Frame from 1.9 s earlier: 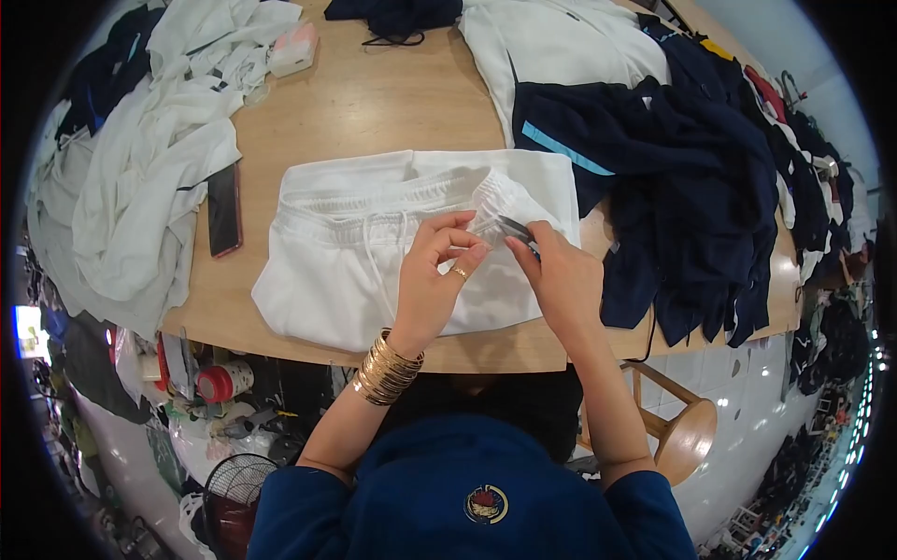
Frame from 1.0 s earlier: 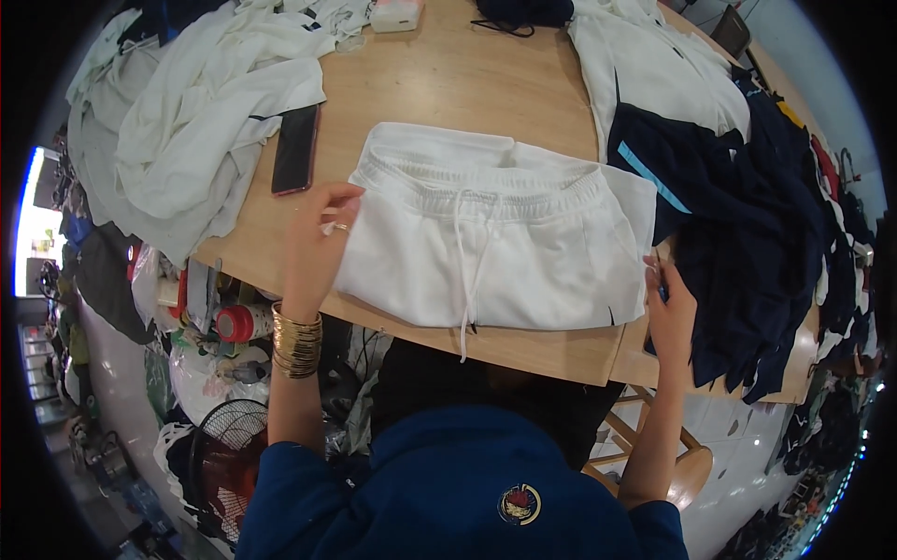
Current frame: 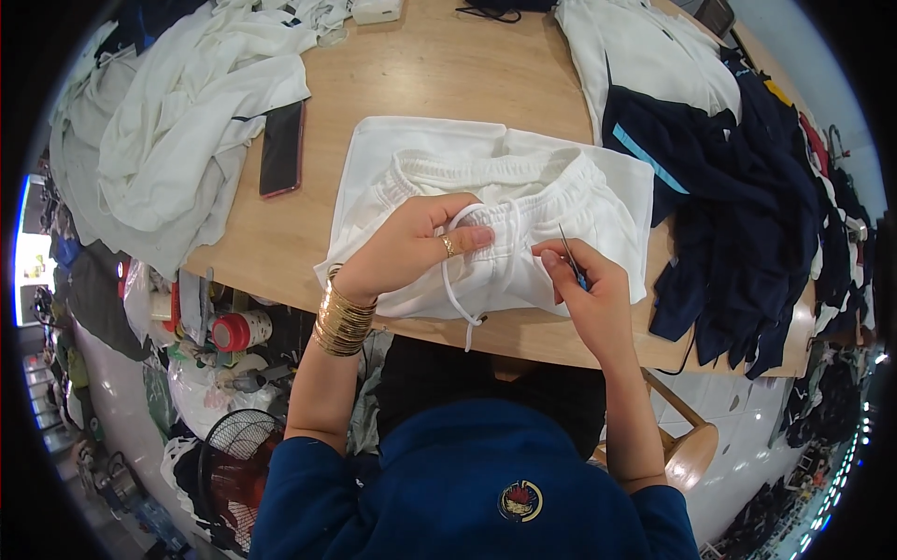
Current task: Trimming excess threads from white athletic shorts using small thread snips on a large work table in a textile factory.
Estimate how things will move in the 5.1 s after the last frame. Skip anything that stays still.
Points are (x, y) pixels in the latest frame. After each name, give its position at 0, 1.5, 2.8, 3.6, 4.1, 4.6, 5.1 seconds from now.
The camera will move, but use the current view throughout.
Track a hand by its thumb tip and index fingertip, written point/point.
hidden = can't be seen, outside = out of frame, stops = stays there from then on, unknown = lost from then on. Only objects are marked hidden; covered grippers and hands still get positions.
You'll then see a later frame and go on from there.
white drawstring athletic shorts: (491, 217) (497, 211) (505, 209) (504, 216) (506, 204) (506, 215) (510, 220)
small blue-handled thread snips: (575, 263) (554, 263) (554, 262) (566, 283) (554, 278) (565, 274) (554, 286)
left hand: (491, 234)/(491, 233) (510, 262)/(502, 240) (515, 262)/(515, 241) (508, 250)/(519, 208) (509, 256)/(519, 235) (502, 263)/(500, 251) (491, 248)/(493, 237)
right hand: (543, 256)/(537, 253) (544, 274)/(560, 235) (542, 273)/(552, 242) (543, 273)/(538, 252) (543, 275)/(534, 252) (533, 272)/(539, 262) (513, 282)/(527, 266)

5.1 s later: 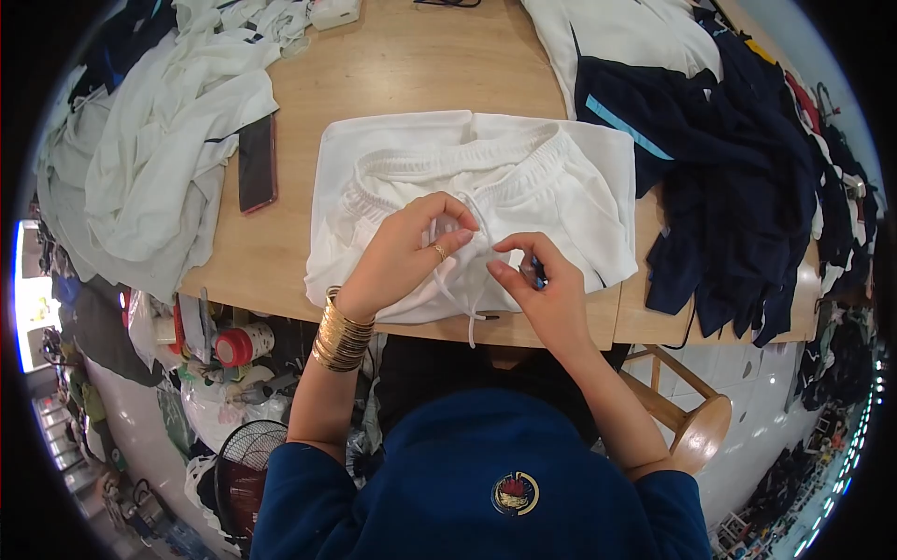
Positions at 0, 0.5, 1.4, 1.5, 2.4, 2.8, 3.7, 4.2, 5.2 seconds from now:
small blue-handled thread snips: (535, 270) (530, 267) (509, 251) (509, 251) (514, 246) (540, 230) (535, 260) (528, 258) (511, 254)
left hand: (465, 237)/(467, 226) (470, 243)/(469, 227) (469, 230)/(465, 233) (469, 230)/(465, 233) (464, 245)/(483, 222) (468, 250)/(484, 229) (475, 235)/(469, 232) (485, 254)/(480, 240) (471, 229)/(468, 234)
right hand: (492, 270)/(506, 252) (497, 268)/(499, 251) (495, 256)/(516, 244) (496, 256)/(517, 243) (508, 250)/(526, 243) (507, 253)/(519, 240) (499, 259)/(500, 243) (503, 259)/(508, 235) (500, 267)/(524, 254)

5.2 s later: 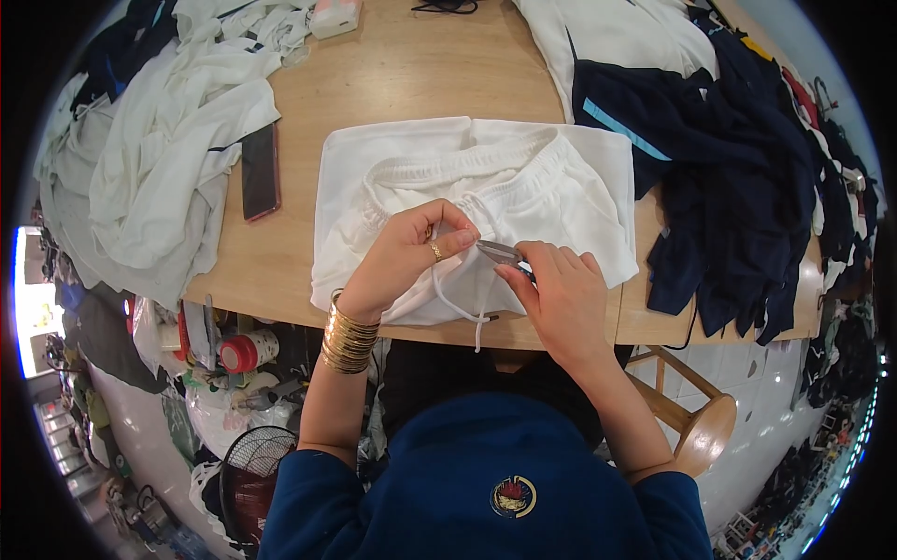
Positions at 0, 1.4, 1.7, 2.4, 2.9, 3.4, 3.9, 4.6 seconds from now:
white drawstring athletic shorts: (476, 210) (466, 220) (473, 221) (490, 231) (509, 232) (521, 234) (535, 240) (544, 243)
small blue-handled thread snips: (510, 258) (635, 169) (679, 174) (564, 324) (602, 293) (614, 319) (579, 321) (594, 323)
left hand: (470, 234)/(467, 239) (376, 226)/(372, 216) (382, 230)/(403, 237) (492, 258)/(500, 285) (511, 258)/(515, 279) (535, 291)/(528, 279) (540, 292)/(534, 294) (549, 297)/(537, 290)
right hand: (499, 271)/(523, 258) (612, 174)/(616, 172) (649, 170)/(653, 157) (510, 311)/(513, 294) (564, 293)/(565, 287) (571, 315)/(577, 303) (557, 318)/(565, 297) (564, 313)/(572, 301)

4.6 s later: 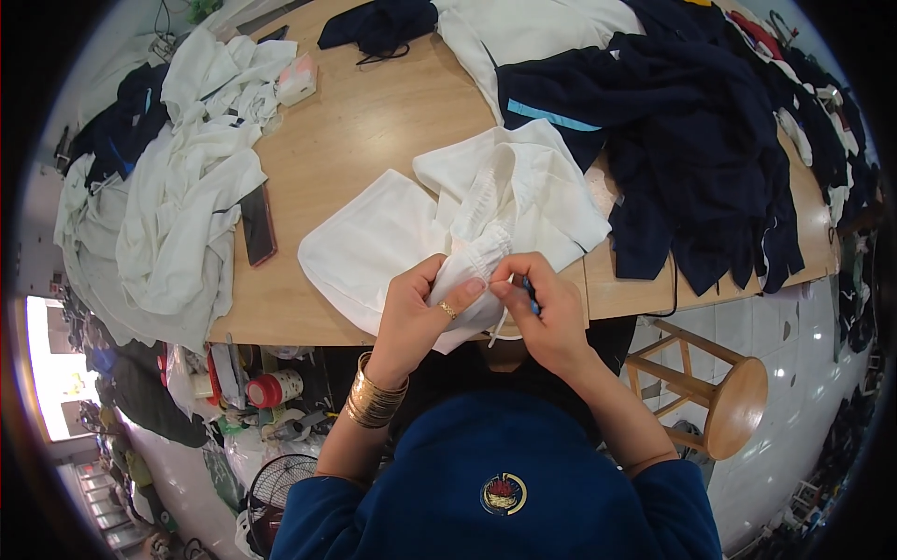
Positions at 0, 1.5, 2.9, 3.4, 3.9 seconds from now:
white drawstring athletic shorts: (462, 231) (461, 232) (474, 270) (467, 282) (346, 33)
small blue-handled thread snips: (528, 293) (521, 299) (474, 198) (469, 245) outside
left hand: (475, 276)/(474, 275) (478, 284)/(487, 268) (215, 273)/(223, 201) unknown
right hand: (495, 288)/(501, 276) (506, 312)/(527, 289) (460, 212)/(462, 198) (440, 261)/(461, 262) outside

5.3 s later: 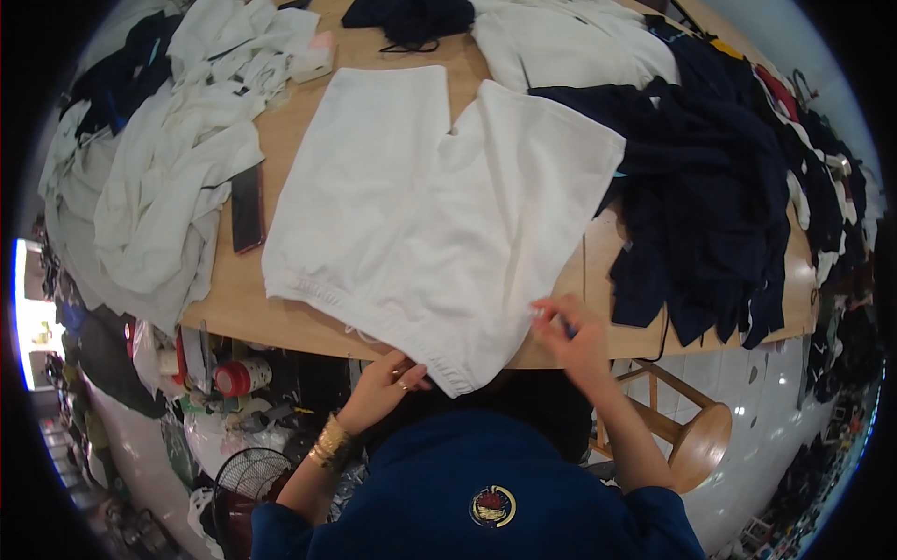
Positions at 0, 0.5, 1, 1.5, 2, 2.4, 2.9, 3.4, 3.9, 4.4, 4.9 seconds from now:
white drawstring athletic shorts: (435, 217) (442, 213) (460, 236) (456, 227) (415, 225) (410, 234) (438, 214) (455, 243) stops
small blue-handled thread snips: (565, 323) (575, 288) (628, 265) (638, 266) (600, 263) (549, 288) (512, 259) (549, 348) (560, 354) (554, 353) (561, 343)
left hand: (422, 365)/(428, 363) (419, 281)/(420, 252) (425, 236)/(419, 249) (430, 228)/(433, 230) (446, 258)/(445, 252) (484, 280)/(484, 271) (425, 250)/(429, 226) (418, 364)/(432, 354) (419, 367)/(426, 356) (458, 374)/(460, 359) (504, 334)/(497, 320)
right hand: (538, 324)/(537, 309) (539, 305)/(531, 287) (603, 269)/(601, 272) (612, 264)/(611, 266) (571, 262)/(578, 243) (518, 301)/(518, 250) (520, 262)/(509, 242) (548, 352)/(548, 331) (554, 358)/(552, 333) (548, 354)/(547, 328) (548, 343)/(553, 322)

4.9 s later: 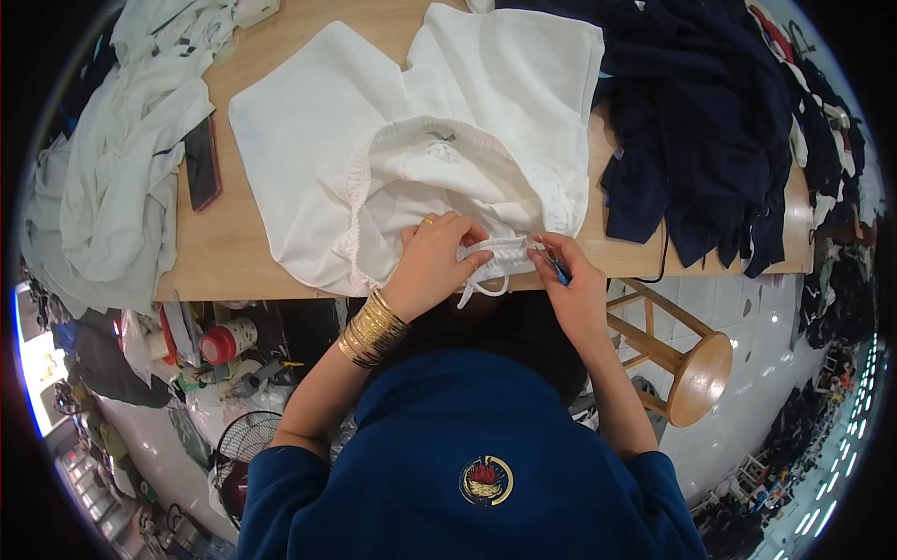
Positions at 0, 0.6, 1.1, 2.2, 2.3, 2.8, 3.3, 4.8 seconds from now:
white drawstring athletic shorts: (421, 161) (462, 146) (547, 114) (527, 222) (528, 229) (534, 215) (538, 224) (537, 206)
small blue-handled thread snips: (552, 262) (607, 187) (781, 131) (635, 163) (636, 167) (637, 260) (638, 273) (625, 282)
left hand: (486, 254)/(477, 239) (487, 82)/(490, 84) outside (545, 222)/(535, 188) (541, 220)/(531, 194) (496, 212)/(498, 192) (544, 268)/(557, 214) (528, 285)/(577, 278)
right hand: (538, 262)/(541, 238) (593, 188)/(600, 175) (742, 138)/(711, 97) (601, 174)/(586, 178) (598, 175)/(590, 183) (585, 266)/(588, 210) (595, 267)/(596, 227) (609, 299)/(630, 269)

